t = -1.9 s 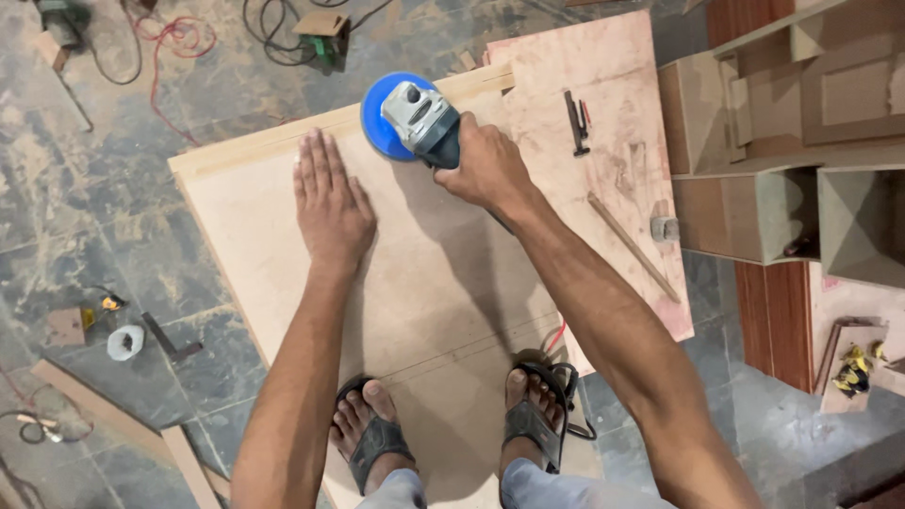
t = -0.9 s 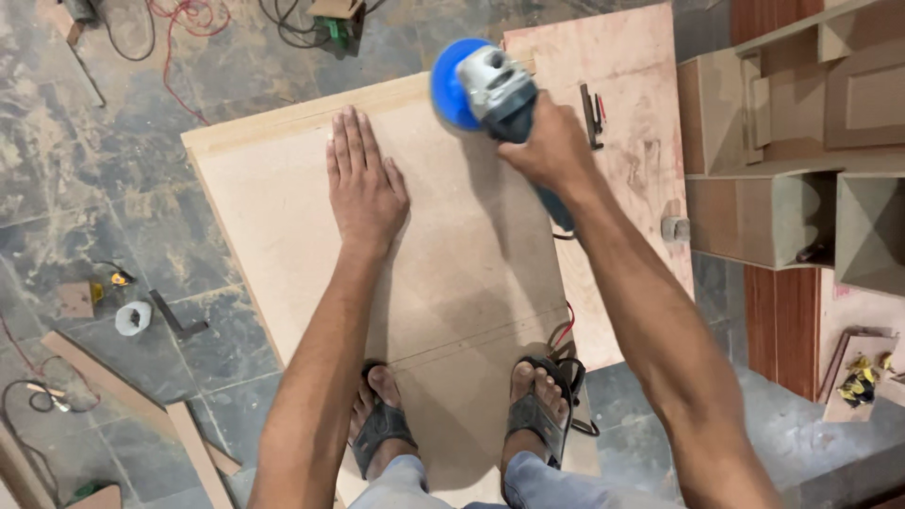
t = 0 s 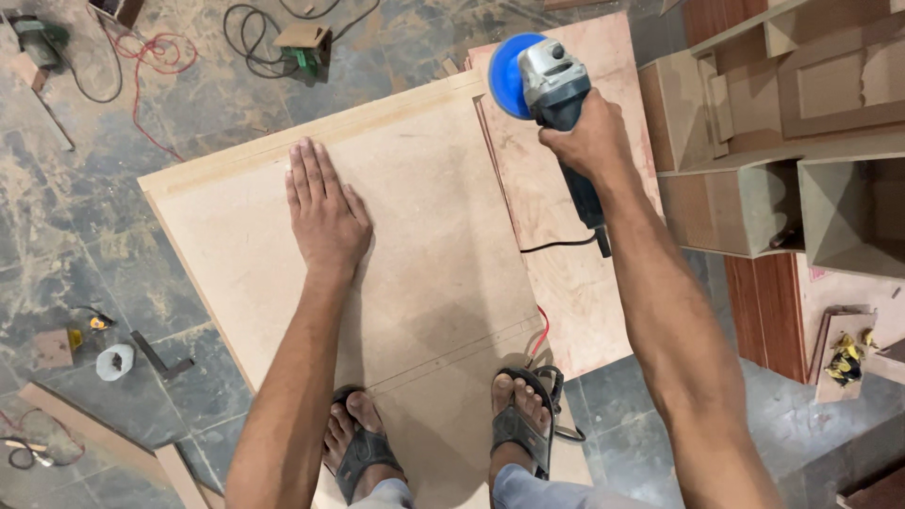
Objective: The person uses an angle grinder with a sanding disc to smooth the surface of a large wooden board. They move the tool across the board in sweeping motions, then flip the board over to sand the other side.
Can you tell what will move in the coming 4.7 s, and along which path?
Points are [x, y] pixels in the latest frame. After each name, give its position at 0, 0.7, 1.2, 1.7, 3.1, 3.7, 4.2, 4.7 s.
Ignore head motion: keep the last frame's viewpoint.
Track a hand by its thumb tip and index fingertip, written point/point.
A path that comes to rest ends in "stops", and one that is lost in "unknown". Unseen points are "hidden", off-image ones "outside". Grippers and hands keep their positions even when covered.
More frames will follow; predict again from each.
angle grinder with blue sanding disc: [563, 112] [535, 117] [365, 162] [259, 185] [534, 115] [462, 149] [558, 113] [571, 119]
left hand: [349, 188]/[315, 144] [342, 192]/[312, 150] [226, 274]/[165, 268] [224, 276]/[172, 267] [338, 214]/[313, 172] stops
right hand: [544, 131]/[578, 108] [519, 141]/[551, 110] [366, 193]/[389, 147] [268, 216]/[281, 165] [515, 137]/[541, 110] [457, 178]/[479, 139] [539, 137]/[569, 111] [549, 135]/[581, 112]

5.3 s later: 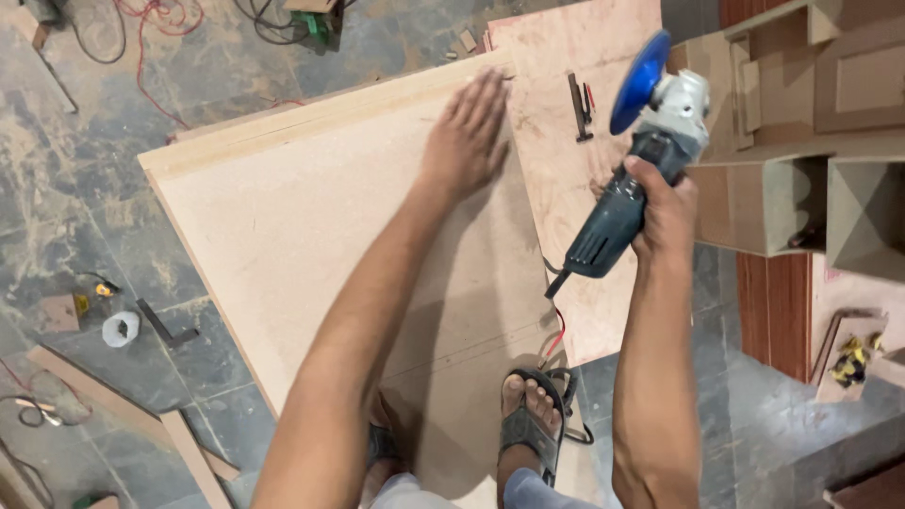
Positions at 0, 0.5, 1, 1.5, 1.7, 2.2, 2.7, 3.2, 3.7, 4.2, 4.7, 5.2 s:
angle grinder with blue sanding disc: [651, 158] [652, 168] [664, 168] [524, 202] [487, 209] [491, 193] [480, 171] [567, 155] [536, 124] outside [191, 35] [222, 30]
left hand: [510, 141]/[502, 84] [380, 145]/[345, 93] [212, 176]/[169, 165] [206, 176]/[165, 156] [211, 187]/[166, 161] [347, 191]/[320, 142] [381, 185]/[368, 158] [549, 256]/[516, 203] [539, 233]/[491, 182] [320, 173]/[281, 143] [327, 184]/[300, 146] [328, 185]/[304, 149]
right hand: [634, 164]/[636, 158] [638, 178]/[646, 152] [669, 188]/[656, 148] [536, 198]/[510, 186] [503, 199]/[469, 204] [526, 186]/[460, 218] [469, 202]/[477, 181] [618, 159]/[548, 150] [595, 111]/[516, 131] [320, 20]/outside [226, 65]/[199, 14] [261, 57]/[235, 12]

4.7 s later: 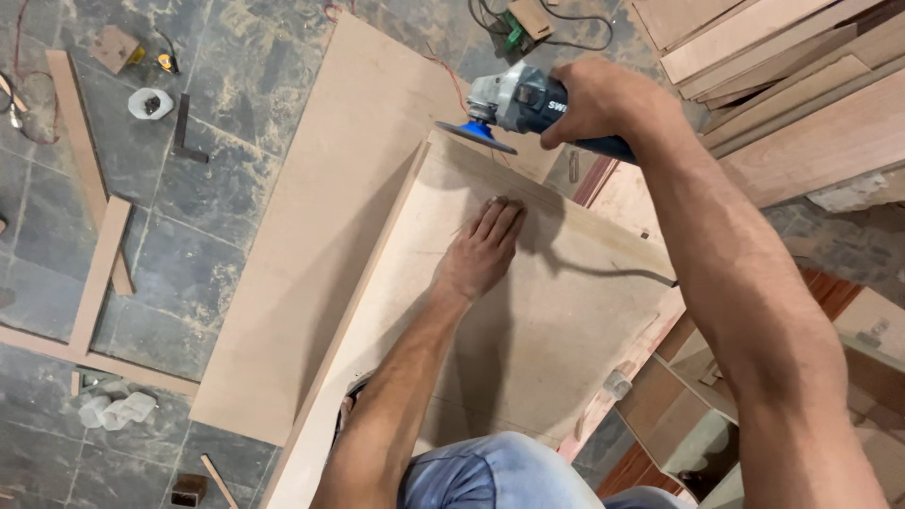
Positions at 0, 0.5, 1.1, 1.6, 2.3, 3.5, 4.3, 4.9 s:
angle grinder with blue sanding disc: [544, 106] [562, 118] [777, 242] [830, 261] [687, 201] [817, 267] [733, 410] [727, 429]
left hand: [509, 242]/[519, 207] [509, 243]/[518, 209] [507, 237]/[521, 208] [503, 237]/[519, 209] [504, 236]/[522, 207] [503, 236]/[520, 208] [650, 254]/[663, 245] [661, 244]/[673, 241]
right hand: [551, 147]/[558, 95] [572, 160]/[577, 112] [789, 284]/[790, 237] [826, 258]/[845, 268] [693, 244]/[707, 192] [818, 314]/[848, 277] [726, 412]/[716, 393] [730, 444]/[709, 405]

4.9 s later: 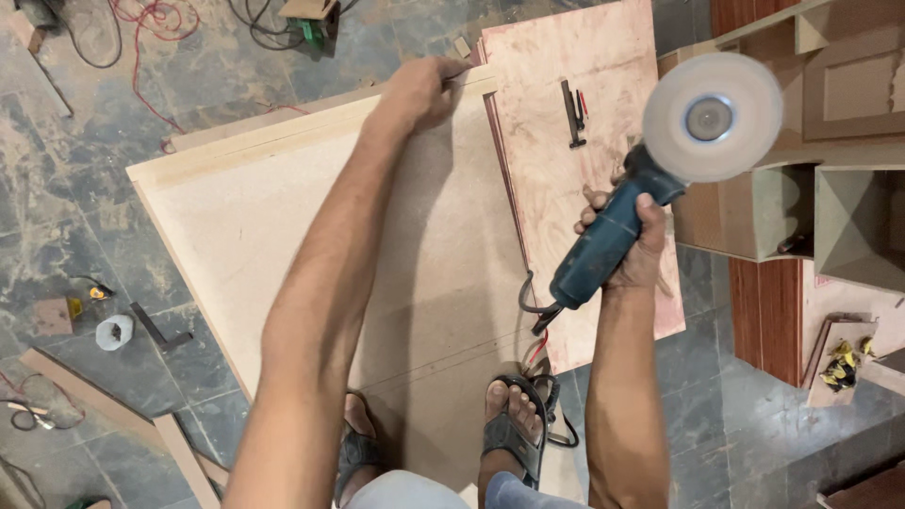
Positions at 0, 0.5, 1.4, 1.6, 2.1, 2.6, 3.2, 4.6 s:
angle grinder with blue sanding disc: [643, 187] [601, 189] [466, 237] [466, 239] [450, 215] [450, 221] [445, 237] [446, 244]
left hand: [457, 80]/[470, 68] [444, 85]/[458, 70] [223, 152]/[211, 142] [192, 166]/[173, 155] [209, 158]/[193, 143] [357, 209]/[331, 164] [362, 218]/[343, 173] [459, 255]/[406, 208]
right hand: [648, 198]/[615, 179] [598, 198]/[575, 181] [479, 245]/[445, 259] [459, 276]/[456, 263] [431, 257]/[453, 236] [427, 254]/[457, 227] [431, 236]/[484, 165] [546, 255]/[561, 230]

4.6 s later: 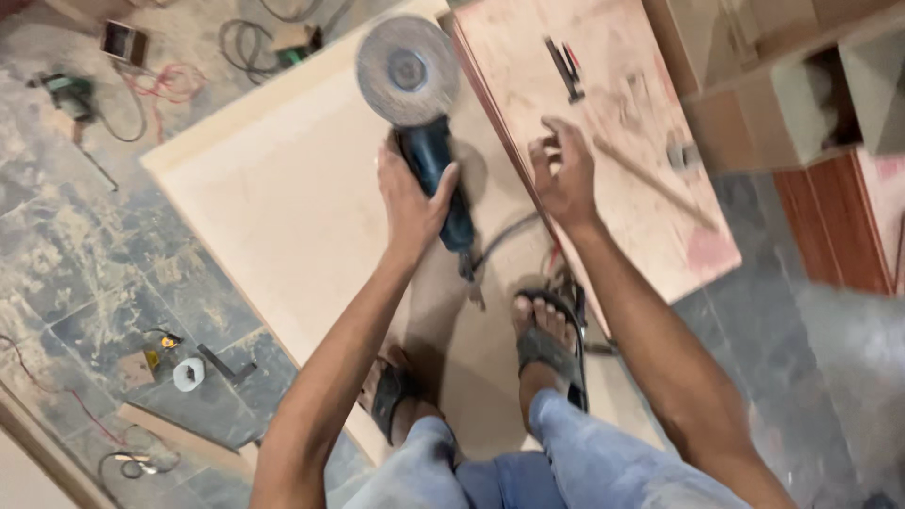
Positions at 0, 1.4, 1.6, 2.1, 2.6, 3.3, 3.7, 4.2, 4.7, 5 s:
angle grinder with blue sanding disc: [426, 146] [433, 142] [431, 138] [445, 150] outside [687, 97] [717, 78] [691, 108] [653, 121] [630, 140]
white power socket with red wire: hidden [645, 209] [637, 208] hidden hidden hidden [681, 80] [681, 80] [644, 102] [634, 129]
left hand: [451, 171]/[390, 139] [451, 165]/[403, 165] [447, 167]/[401, 165] [450, 181]/[433, 170] [721, 54]/[689, 11] [650, 118]/[640, 129] [656, 121]/[644, 137] [660, 181]/[668, 196] [624, 205]/[627, 187] [574, 203]/[566, 190]
right hand: [531, 143]/[542, 118] [703, 176]/[695, 193] [691, 161]/[677, 176] [614, 206]/[616, 203] [850, 97]/[857, 91] [690, 229]/[640, 236] [698, 231]/[681, 221] [698, 105]/[681, 104] [700, 146]/[694, 143] [682, 161]/[674, 162]

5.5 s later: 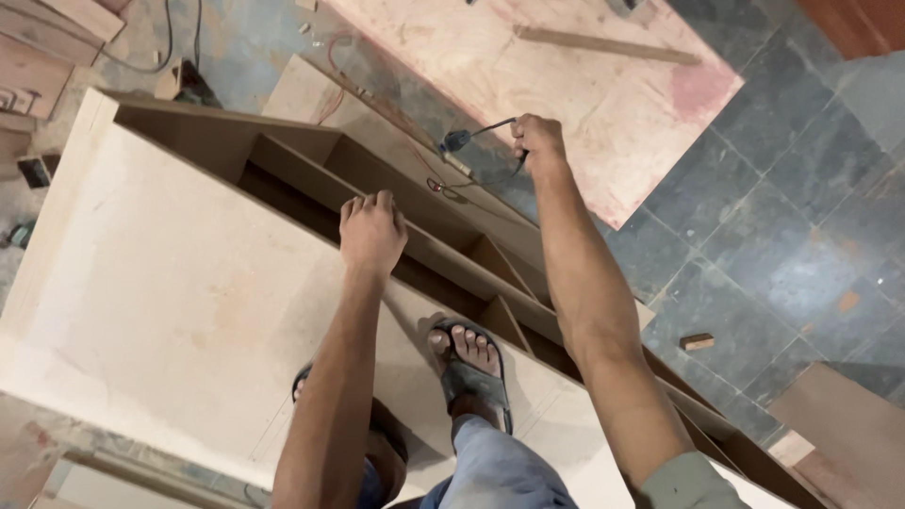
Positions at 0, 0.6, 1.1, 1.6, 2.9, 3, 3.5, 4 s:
angle grinder with blue sanding disc: [454, 141] [468, 140] [492, 78] [492, 42] [476, 62] [476, 62] [476, 62] hidden
white power socket with red wire: [436, 185] [434, 186] [501, 102] [466, 62] [477, 77] [477, 77] [477, 77] hidden
left hand: [393, 206]/[389, 200] [396, 209]/[393, 199] [396, 210]/[393, 200] [396, 210]/[393, 198] [398, 215]/[394, 193] [400, 215]/[395, 194] [397, 196]/[393, 192] [238, 131]/[193, 75]
right hand: [522, 124]/[519, 127] [570, 90]/[569, 90] [613, 29]/[608, 30] [586, 51]/[583, 44] [633, 14]/[628, 4] [610, 55]/[603, 44] [428, 158]/[422, 155] [340, 109]/[342, 99]

